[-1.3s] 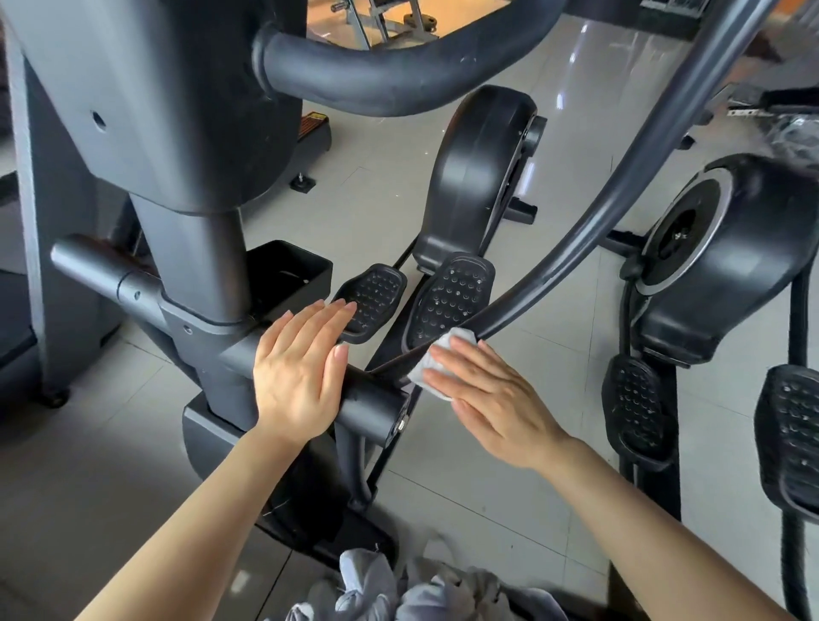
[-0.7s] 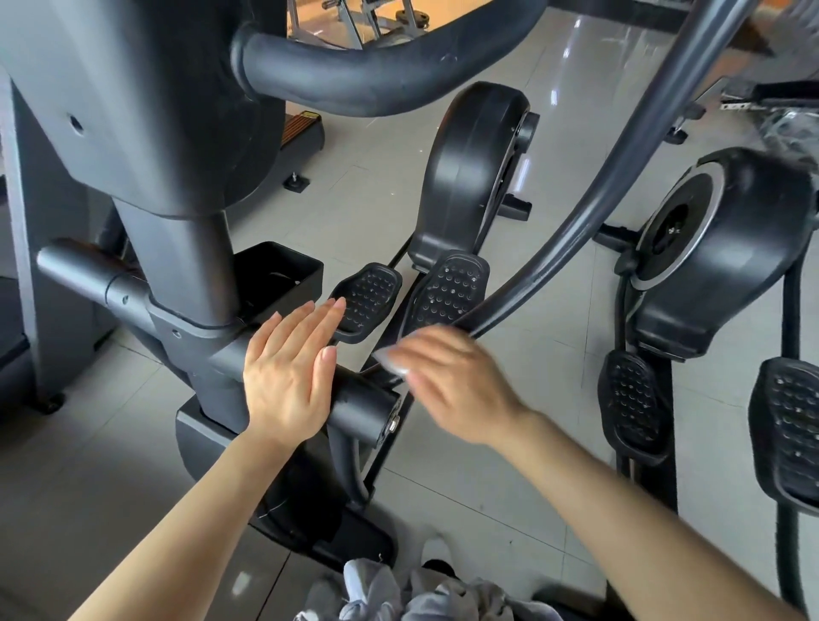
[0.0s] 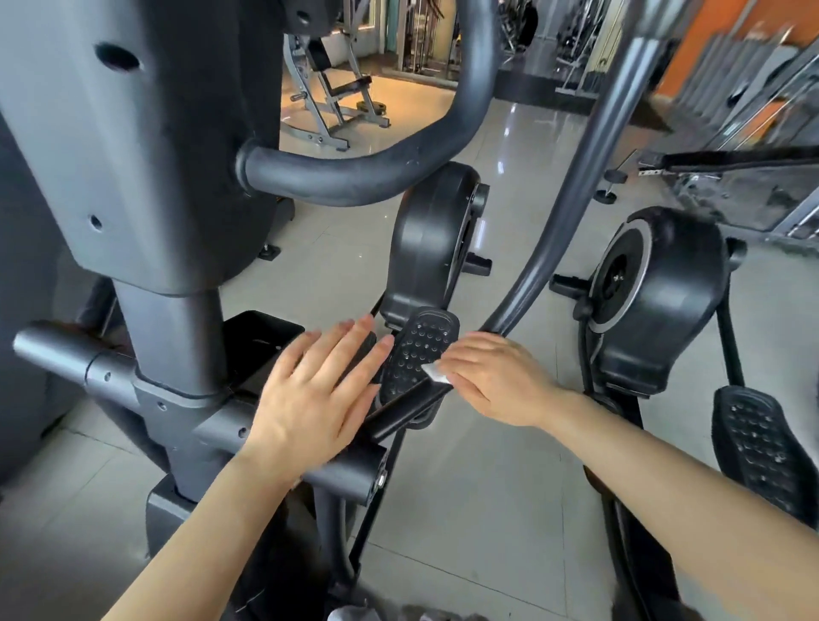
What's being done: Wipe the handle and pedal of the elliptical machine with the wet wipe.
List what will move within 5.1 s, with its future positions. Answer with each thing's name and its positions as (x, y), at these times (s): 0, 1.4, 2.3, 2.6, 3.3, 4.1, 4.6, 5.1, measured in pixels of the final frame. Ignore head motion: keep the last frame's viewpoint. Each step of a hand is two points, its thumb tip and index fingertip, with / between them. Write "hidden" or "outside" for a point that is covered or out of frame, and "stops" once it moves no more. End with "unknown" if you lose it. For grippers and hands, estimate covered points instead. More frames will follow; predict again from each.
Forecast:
white wet wipe: (438, 371) (518, 69) (433, 306) (593, 269) (537, 301) (411, 372) (550, 218) (631, 64)
left hand: (370, 373)/(380, 330) (280, 251)/(293, 243) (415, 275)/(427, 230) (536, 242)/(548, 209) (476, 383)/(457, 352) (382, 425)/(372, 394) (440, 367)/(428, 333) (668, 19)/outside
right hand: (452, 370)/(448, 373) (565, 49)/(539, 54) (458, 237)/(435, 254) (611, 241)/(604, 246) (537, 315)/(534, 287) (422, 408)/(388, 400) (568, 232)/(533, 218) (632, 105)/(624, 52)

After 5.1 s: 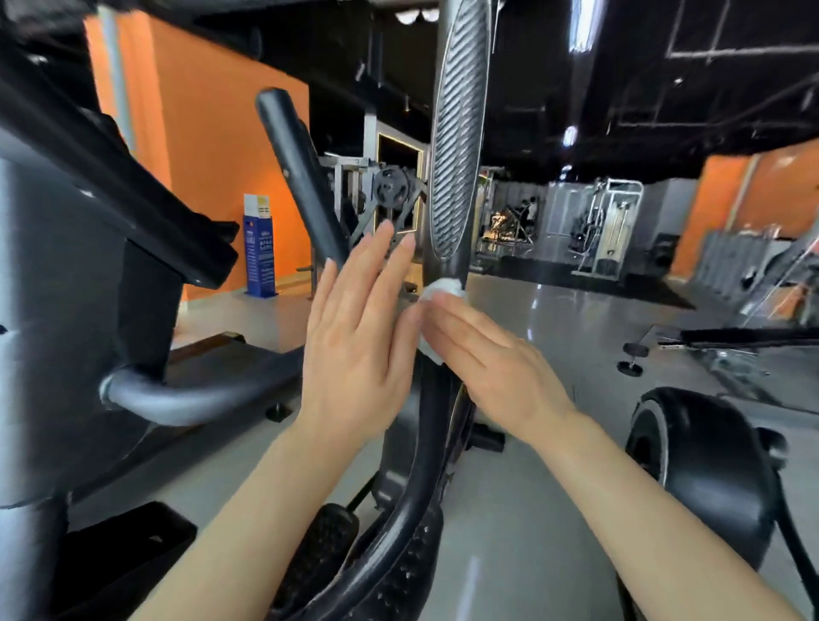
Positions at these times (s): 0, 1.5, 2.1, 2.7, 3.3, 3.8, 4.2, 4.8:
white wet wipe: (439, 311) hidden (390, 292) (457, 212) outside outside outside outside

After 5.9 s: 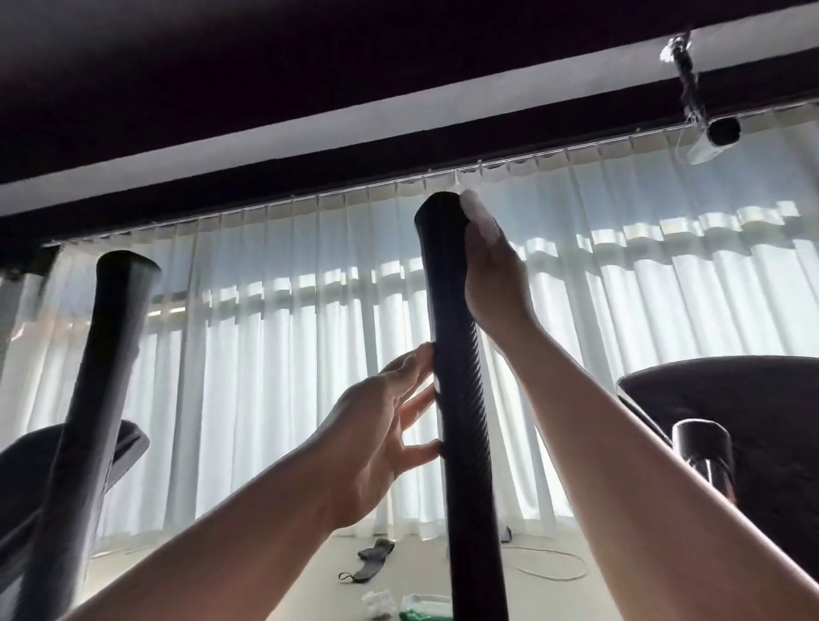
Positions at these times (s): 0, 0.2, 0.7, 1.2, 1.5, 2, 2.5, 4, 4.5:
white wet wipe: (479, 218) (474, 277) (469, 514) (473, 531) outside outside outside outside outside
left hand: (416, 359)/(446, 338) (420, 360)/(443, 339) (387, 399)/(432, 386) (397, 539)/(449, 503) outside outside outside outside outside
right hand: (473, 217)/(461, 193) (469, 289)/(461, 244) (470, 576)/(453, 491) (472, 572)/(467, 499) outside outside outside outside outside

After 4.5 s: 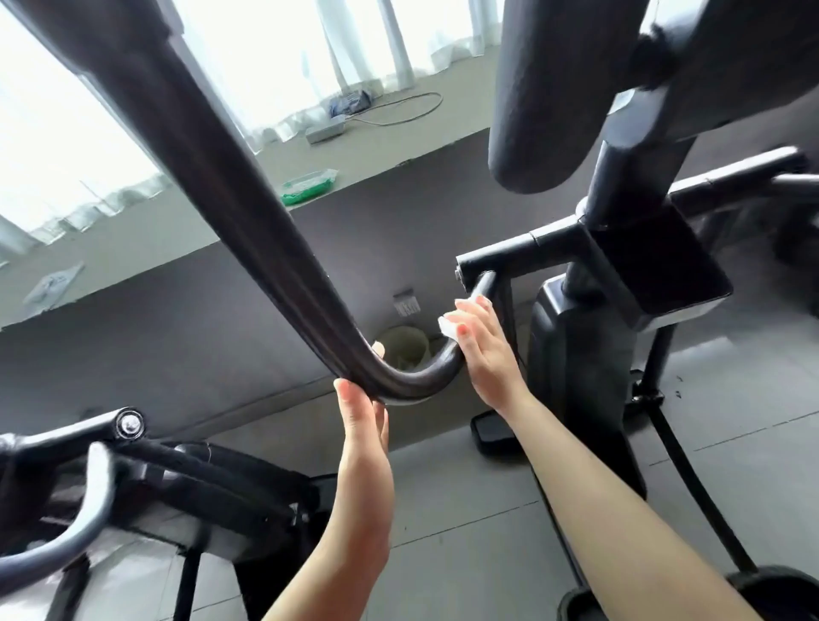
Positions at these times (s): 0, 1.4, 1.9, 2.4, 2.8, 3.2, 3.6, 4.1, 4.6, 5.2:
white wet wipe: (450, 325) (356, 357) hidden hidden hidden outside (494, 200) hidden (625, 18) (616, 51)
left hand: (348, 383)/(379, 339) (212, 345)/(212, 318) unknown
right hand: (459, 319)/(437, 321) (345, 360)/(353, 300) unknown

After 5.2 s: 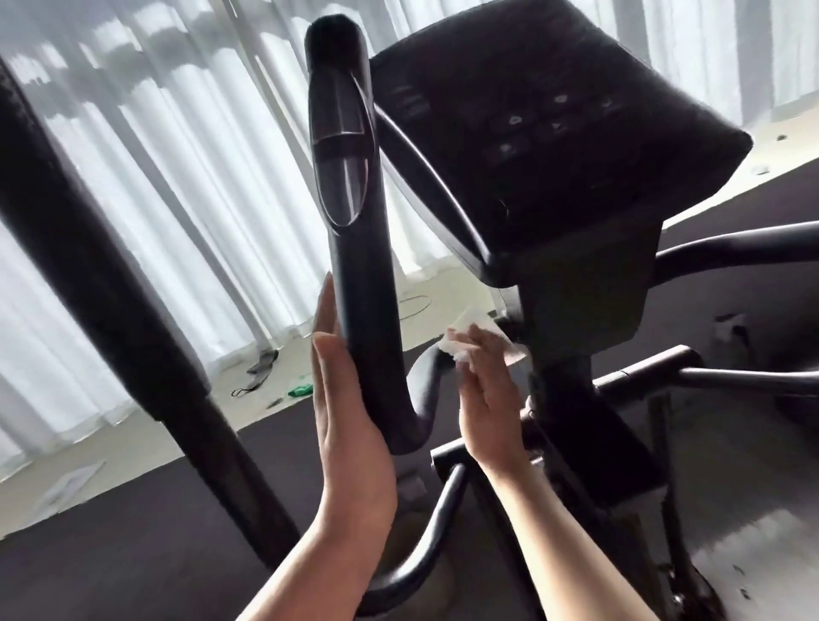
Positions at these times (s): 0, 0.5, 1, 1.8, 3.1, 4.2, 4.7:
white wet wipe: (479, 337) (431, 438) (438, 392) (350, 67) (378, 392) (339, 277) (398, 382)
left hand: (326, 325)/(351, 263) (339, 325)/(346, 262) (322, 330)/(363, 265) (177, 310)/(272, 223) (226, 473)/(319, 363) (237, 478)/(192, 402) (216, 460)/(186, 384)
right hand: (463, 350)/(443, 342) (453, 427)/(399, 406) (427, 396)/(390, 392) outside/(320, 17) (372, 477)/(362, 431) (334, 344)/(355, 309) (416, 445)/(413, 398)

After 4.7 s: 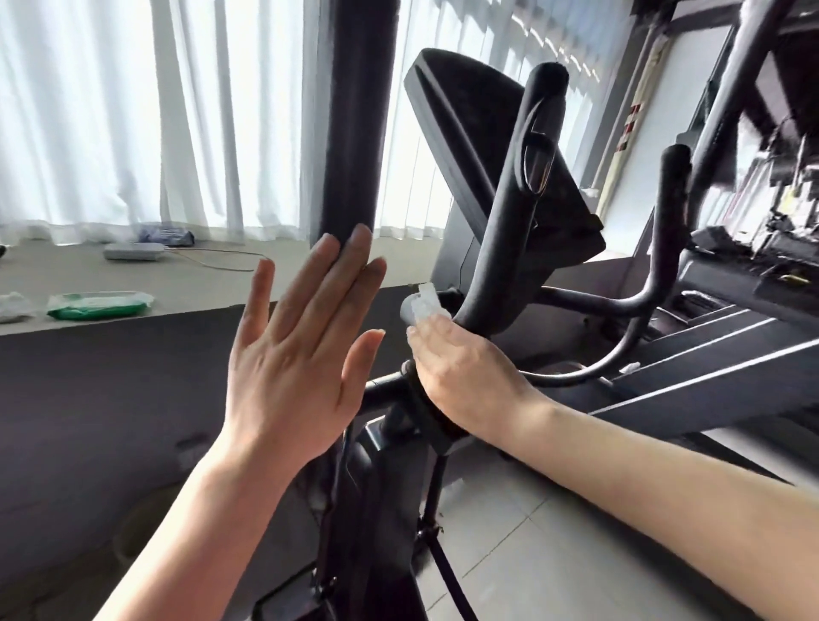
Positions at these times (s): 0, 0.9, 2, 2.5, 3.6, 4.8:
white wet wipe: (427, 309) (432, 340) (430, 353) (474, 283) (578, 50) (440, 314)
left hand: (368, 317)/(366, 243) (356, 316)/(357, 237) (347, 325)/(360, 250) (358, 328)/(372, 258) (516, 223)/(513, 157) (487, 219)/(480, 180)
right hand: (436, 356)/(433, 323) (478, 347)/(480, 356) (462, 353)/(490, 365) (488, 324)/(466, 298) (592, 58)/(572, 40) (447, 307)/(438, 293)

